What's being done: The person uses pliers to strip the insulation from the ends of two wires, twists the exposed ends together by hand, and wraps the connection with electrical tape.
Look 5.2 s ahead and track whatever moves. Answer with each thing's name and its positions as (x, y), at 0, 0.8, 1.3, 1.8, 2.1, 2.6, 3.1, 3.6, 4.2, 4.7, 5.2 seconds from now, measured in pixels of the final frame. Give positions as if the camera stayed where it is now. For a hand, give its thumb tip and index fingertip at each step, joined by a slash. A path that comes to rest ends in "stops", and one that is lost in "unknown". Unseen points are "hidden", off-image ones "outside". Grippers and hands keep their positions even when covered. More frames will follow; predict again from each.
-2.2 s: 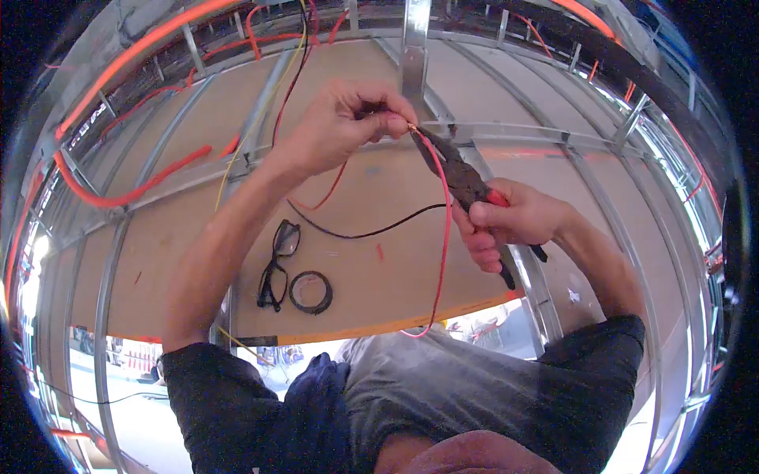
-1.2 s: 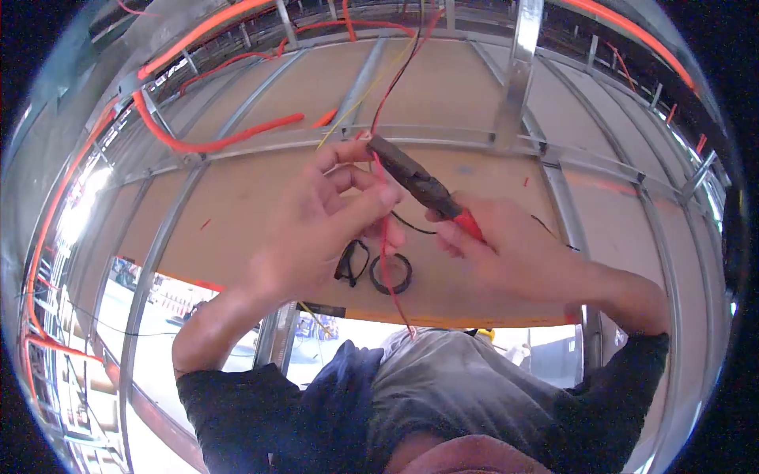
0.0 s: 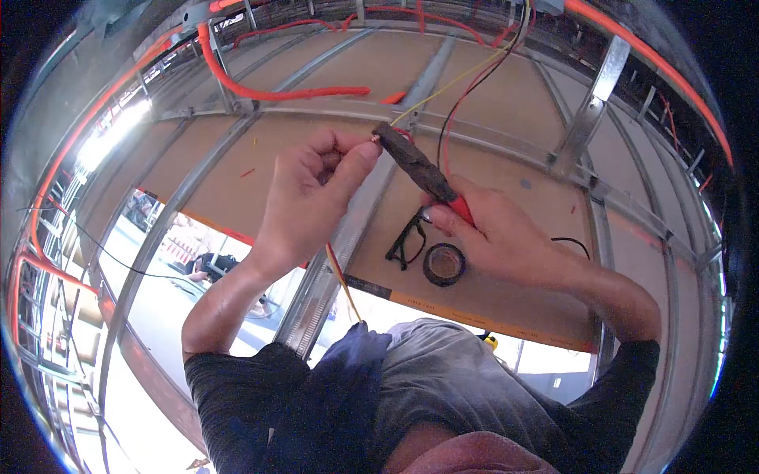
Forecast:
red and black pliers: (439, 190) (459, 183) (482, 189) (487, 193) (468, 185) (423, 168) (420, 161) (535, 162) (559, 190) (577, 214) (577, 214)
spliced red wires: (376, 137) (379, 136) (389, 143) (397, 150) (395, 136) (364, 114) (367, 114) (406, 133) (441, 147) (471, 141) (434, 136)
left hand: (371, 150)/(375, 151) (367, 151)/(366, 158) (376, 158)/(372, 159) (381, 169)/(382, 163) (387, 149)/(388, 142) (344, 122)/(363, 134) (344, 118)/(366, 130) (386, 146)/(391, 153) (427, 157)/(419, 151) (454, 146)/(458, 135) (432, 138)/(422, 121)
right hand: (436, 215)/(442, 211) (452, 207)/(460, 212) (477, 221)/(481, 224) (470, 212)/(486, 228) (470, 207)/(471, 200) (418, 190)/(421, 175) (415, 175)/(416, 160) (534, 183)/(541, 168) (472, 168)/(451, 139) (500, 143)/(479, 133) (481, 288)/(456, 272)

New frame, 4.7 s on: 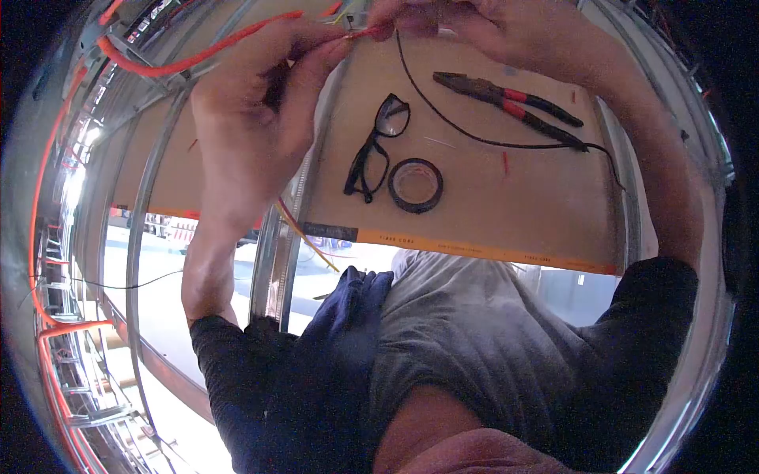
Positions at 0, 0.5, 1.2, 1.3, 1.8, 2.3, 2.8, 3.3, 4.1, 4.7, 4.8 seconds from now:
black electrical tape roll: (415, 185) (408, 181) (427, 33) (422, 35) (420, 41) (416, 50) (408, 50) (410, 51) (408, 74) (407, 91) (404, 89)
spliced red wires: (353, 36) (304, 50) outside outside outside outside outside (389, 7) (400, 18) (390, 36) (390, 35)
left hand: (329, 52)/(329, 36) (295, 54)/(288, 37) (398, 21)/outside (416, 32)/outside (408, 53)/(397, 8) (387, 56)/(391, 29) (393, 38)/(387, 27) (396, 50)/(392, 39) (395, 67)/(394, 44) (369, 70)/(351, 22) (366, 70)/(354, 23)
right hand: (406, 25)/(365, 21) (442, 222)/(402, 208) (453, 57)/(458, 6) (445, 62)/(456, 10) (433, 51)/(427, 4) (441, 65)/(426, 8) (440, 67)/(425, 11) (434, 77)/(432, 35) (428, 69)/(412, 49) (414, 70)/(407, 60) (412, 61)/(403, 51)

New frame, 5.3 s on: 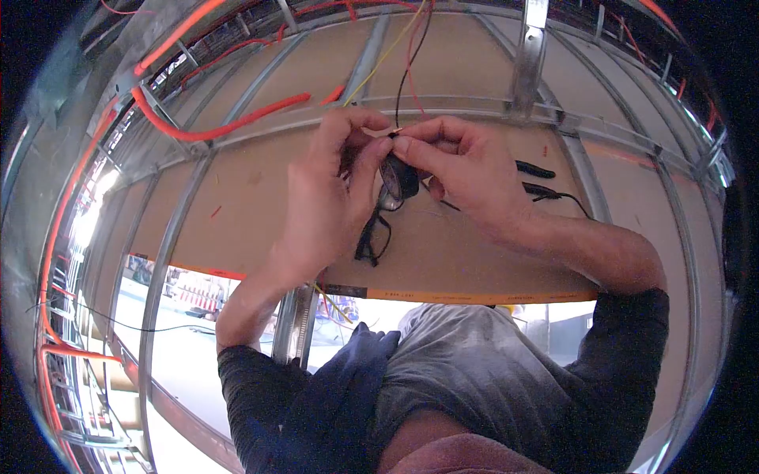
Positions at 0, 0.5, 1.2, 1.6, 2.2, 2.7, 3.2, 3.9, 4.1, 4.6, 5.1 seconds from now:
black electrical tape roll: (398, 175) (378, 172) (386, 165) (354, 110) (331, 107) (364, 174) (366, 155) (345, 91) (346, 85) (381, 173) (385, 158)
spliced red wires: (393, 133) (373, 130) (372, 138) (367, 140) (333, 134) (357, 140) (368, 134) (351, 132) (343, 126) (346, 143) (373, 136)
left hand: (379, 140)/(372, 125) (357, 137)/(356, 126) (363, 144)/(364, 135) (353, 143)/(356, 135) (334, 134)/(324, 122) (344, 147)/(352, 149) (359, 148)/(356, 135) (348, 145)/(337, 144) (341, 136)/(328, 138) (335, 150)/(339, 141) (372, 150)/(366, 142)
right hand: (401, 148)/(399, 144) (411, 164)/(413, 131) (360, 130)/(374, 147) (344, 107)/(346, 108) (350, 127)/(338, 79) (393, 212)/(383, 179) (365, 127)/(369, 127) (354, 86)/(367, 57) (366, 94)/(368, 55) (400, 202)/(390, 164) (380, 131)/(383, 129)

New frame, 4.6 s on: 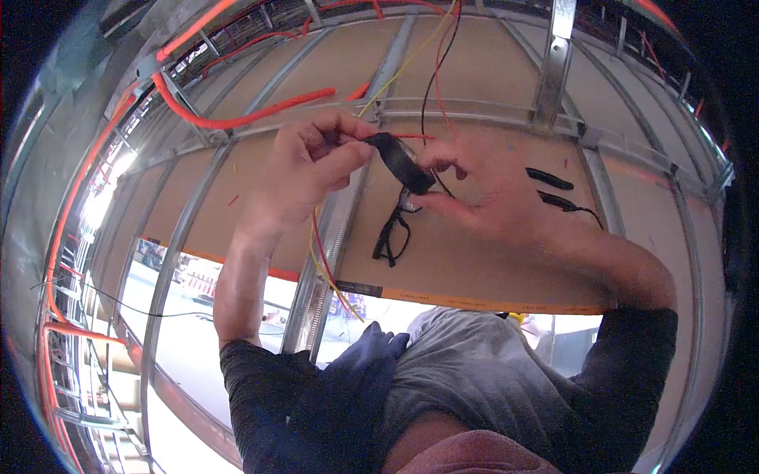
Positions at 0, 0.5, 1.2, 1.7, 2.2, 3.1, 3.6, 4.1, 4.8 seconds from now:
black electrical tape roll: (409, 172) (413, 157) (385, 86) (418, 193) (431, 202) (415, 132) (367, 93) (323, 96) (364, 145)
spliced red wires: (375, 139) (403, 134) (380, 124) (390, 177) (412, 176) (407, 124) (374, 111) (325, 120) (340, 131)
left hand: (364, 146)/(368, 137) (401, 148)/(395, 140) (375, 137)/(366, 128) (390, 173)/(399, 178) (409, 172)/(407, 187) (406, 132)/(400, 118) (380, 118)/(371, 103) (324, 126)/(309, 107) (334, 143)/(338, 118)
right hand: (425, 202)/(419, 163) (411, 130)/(412, 128) (405, 100)/(416, 61) (435, 225)/(428, 176) (449, 235)/(443, 191) (448, 103)/(451, 86) (358, 85)/(363, 73) (328, 84)/(341, 74) (360, 150)/(365, 125)

